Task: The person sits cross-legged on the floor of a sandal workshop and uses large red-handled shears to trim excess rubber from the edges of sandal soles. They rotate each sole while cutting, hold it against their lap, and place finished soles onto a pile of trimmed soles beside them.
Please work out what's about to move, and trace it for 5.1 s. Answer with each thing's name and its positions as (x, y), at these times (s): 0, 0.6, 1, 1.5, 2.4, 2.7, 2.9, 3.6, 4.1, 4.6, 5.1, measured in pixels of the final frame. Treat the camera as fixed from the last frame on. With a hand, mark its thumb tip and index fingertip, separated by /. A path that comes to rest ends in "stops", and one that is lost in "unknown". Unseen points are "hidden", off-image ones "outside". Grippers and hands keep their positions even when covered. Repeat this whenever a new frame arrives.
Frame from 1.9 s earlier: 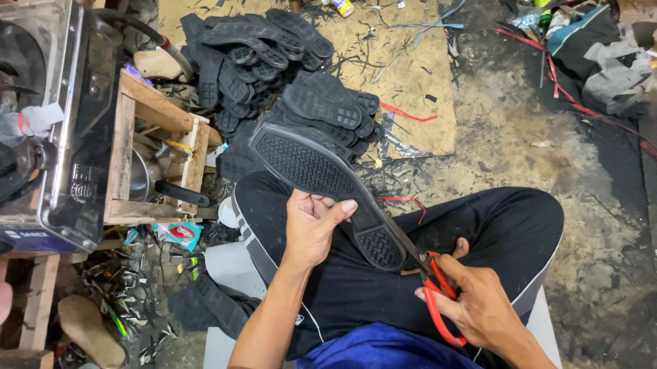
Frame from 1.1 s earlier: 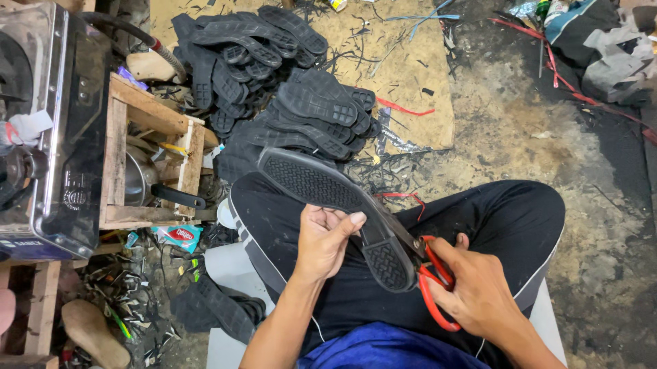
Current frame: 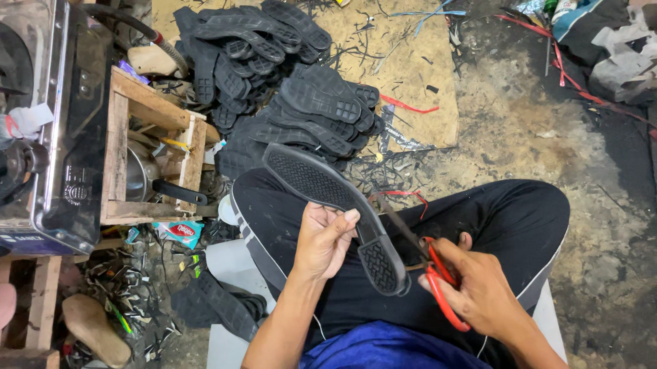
red-handled shears: (428, 261) (424, 257) (412, 245) (420, 247) (402, 240) (405, 244) (408, 248) (412, 246) (422, 252) (437, 253) (443, 252)
black rubber sole: (339, 207) (337, 204) (353, 219) (355, 215) (350, 211) (346, 210) (346, 211) (358, 220) (365, 225) (366, 223) (371, 223)
left hand: (354, 213)/(346, 195) (343, 208)/(341, 188) (361, 225)/(365, 207) (360, 228)/(362, 204) (347, 211)/(334, 177) (342, 210)/(333, 176) (337, 205)/(330, 175) (354, 218)/(352, 186) (355, 214)/(357, 199) (357, 218)/(364, 202) (364, 218)/(370, 202)
right hand: (423, 280)/(431, 255) (419, 277)/(430, 245) (407, 265)/(424, 231) (412, 268)/(430, 236) (390, 268)/(414, 235) (395, 269)/(420, 244) (397, 273)/(415, 238) (399, 271)/(424, 247) (416, 283)/(427, 236) (430, 291)/(447, 238) (436, 282)/(461, 244)

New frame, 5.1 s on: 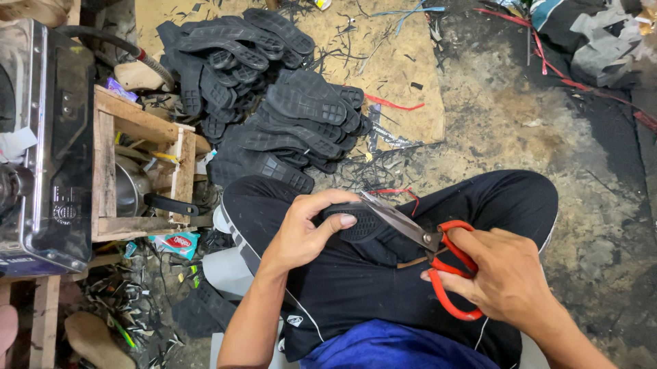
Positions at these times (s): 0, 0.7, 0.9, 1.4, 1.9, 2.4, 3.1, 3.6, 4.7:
red-handled shears: (432, 247) (416, 239) (416, 241) (433, 236) (452, 222) (424, 230) (390, 220) (397, 234) (416, 240)
black rubber sole: (359, 223) (357, 221) (357, 221) (350, 210) (300, 158) (328, 180) (323, 183) (306, 169) (306, 165)
left hand: (351, 219)/(357, 202) (346, 211)/(343, 186) (345, 213)/(343, 188) (339, 208)/(339, 184) (274, 156)/(259, 152) (343, 191)/(334, 168) (346, 193)/(341, 173) (337, 193)/(328, 176) (307, 178)/(312, 161)
right hand: (428, 277)/(449, 238) (410, 268)/(435, 237) (404, 271)/(433, 242) (432, 266)/(448, 227) (442, 245)/(458, 230) (405, 255)/(422, 236) (373, 253)/(405, 207) (378, 266)/(408, 224) (409, 257)/(418, 258)

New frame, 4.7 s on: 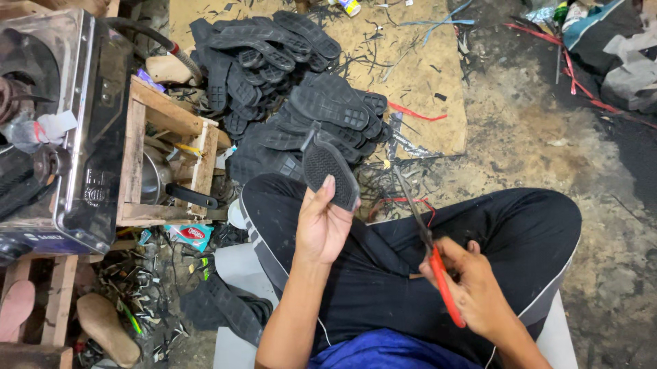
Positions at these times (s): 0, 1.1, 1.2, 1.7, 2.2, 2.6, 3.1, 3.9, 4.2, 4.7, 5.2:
red-handled shears: (431, 251) (421, 257) (419, 254) (420, 258) (422, 260) (421, 263) (421, 263) (424, 269) (419, 248) (418, 239) (435, 255)
black rubber sole: (327, 167) (331, 175) (336, 176) (336, 180) (340, 180) (344, 202) (348, 204) (353, 214) (378, 237) (386, 247) (365, 239)
left hand: (328, 180)/(334, 164) (351, 199)/(336, 164) (357, 206)/(342, 167) (353, 207)/(338, 167) (346, 203)/(343, 169) (348, 207)/(340, 180) (354, 214)/(347, 189) (345, 211)/(333, 178) (368, 223)/(358, 189) (375, 232)/(370, 197) (346, 211)/(342, 190)
right hand: (423, 267)/(432, 270) (412, 280)/(433, 244) (410, 278)/(432, 246) (406, 280)/(431, 249) (409, 281)/(435, 258) (414, 284)/(429, 257) (409, 282)/(432, 265) (416, 286)/(433, 269) (415, 271)/(428, 238) (416, 263)/(432, 239) (416, 275)/(429, 268)

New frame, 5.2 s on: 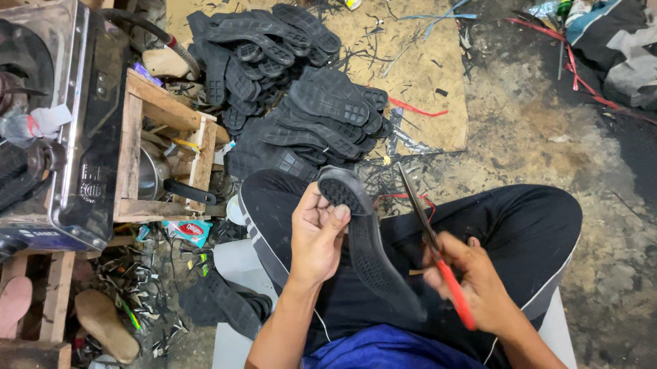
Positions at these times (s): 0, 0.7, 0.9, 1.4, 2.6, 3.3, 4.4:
red-handled shears: (435, 251) (416, 241) (422, 245) (439, 253) (455, 261) (469, 239) (429, 252)
black rubber sole: (365, 236) (362, 246) (353, 233) (361, 220) (340, 200) (340, 113) (313, 163)
left hand: (346, 208)/(342, 187) (356, 214)/(355, 191) (353, 211)/(353, 185) (355, 218)/(368, 189) (349, 221)/(371, 154) (291, 160)/(259, 143) (362, 209)/(343, 161)
right hand: (417, 272)/(430, 264) (409, 267)/(432, 235) (412, 271)/(438, 238) (436, 284)/(456, 240) (462, 299)/(476, 256) (456, 260)/(468, 248) (418, 274)/(441, 248)

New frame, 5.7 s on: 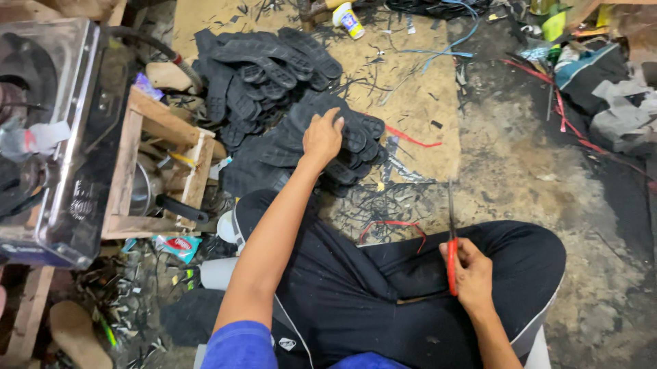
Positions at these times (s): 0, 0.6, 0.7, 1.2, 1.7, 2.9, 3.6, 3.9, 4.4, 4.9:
red-handled shears: (452, 244) (443, 250) (437, 263) (419, 291) (412, 286) (413, 274) (420, 287) (406, 282) (404, 275) (409, 276)
black rubber sole: (320, 118) (313, 126) (323, 150) (321, 194) (330, 208) (357, 231) (348, 225) (349, 238) (356, 245) (352, 250)
left hand: (349, 108)/(341, 94) (324, 127)/(277, 110) (337, 165)/(327, 139) (345, 223)/(329, 186) (351, 231)/(336, 199) (370, 259)/(364, 219) (336, 238)/(334, 208) (332, 225)/(327, 201) (346, 239)/(344, 214) (346, 243)/(344, 212)
right hand: (436, 234)/(437, 239) (430, 254)/(432, 256) (426, 273)/(429, 272) (412, 314)/(422, 273) (404, 308)/(419, 280) (410, 295)/(422, 266) (409, 307)/(427, 290) (396, 312)/(413, 268) (391, 302)/(416, 271) (398, 303)/(423, 272)

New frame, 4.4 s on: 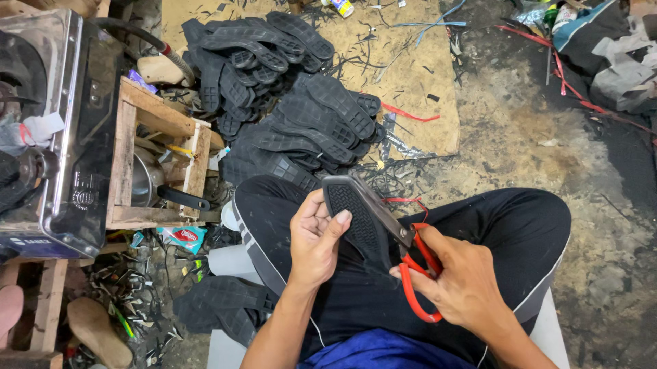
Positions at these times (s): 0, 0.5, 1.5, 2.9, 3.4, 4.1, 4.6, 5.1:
red-handled shears: (407, 246) (412, 245) (429, 249) (451, 256) (473, 233) (401, 226) (406, 240) (406, 255)
black rubber sole: (356, 218) (353, 224) (356, 234) (361, 225) (319, 95) (318, 194) (309, 171) (310, 173)
left hand: (346, 214)/(343, 190) (346, 218)/(343, 188) (354, 236)/(360, 206) (358, 227)/(368, 205) (276, 165)/(250, 146) (357, 209)/(345, 186) (347, 203)/(321, 166) (330, 199)/(314, 162)
right hand: (395, 273)/(419, 241) (402, 273)/(425, 241) (424, 285)/(443, 231) (448, 289)/(466, 249) (460, 252)/(460, 243) (380, 265)/(415, 209) (386, 280)/(415, 229) (391, 289)/(414, 245)

